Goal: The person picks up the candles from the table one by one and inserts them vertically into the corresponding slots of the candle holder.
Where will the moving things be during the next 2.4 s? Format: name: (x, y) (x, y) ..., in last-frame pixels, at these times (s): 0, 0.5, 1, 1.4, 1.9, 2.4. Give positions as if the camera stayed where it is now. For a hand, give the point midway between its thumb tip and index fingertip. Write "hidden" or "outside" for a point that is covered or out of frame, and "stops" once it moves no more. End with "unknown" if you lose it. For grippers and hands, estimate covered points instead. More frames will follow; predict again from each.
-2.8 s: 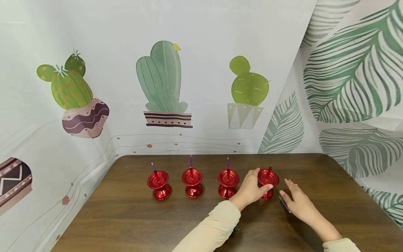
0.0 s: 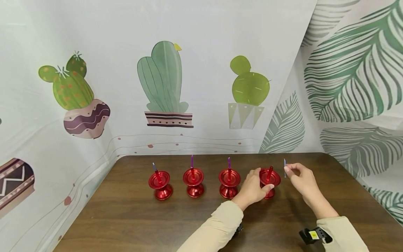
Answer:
thin blue candle: (285, 168) (276, 161) (272, 161) stops
right hand: (287, 169) (277, 159) (273, 161) stops

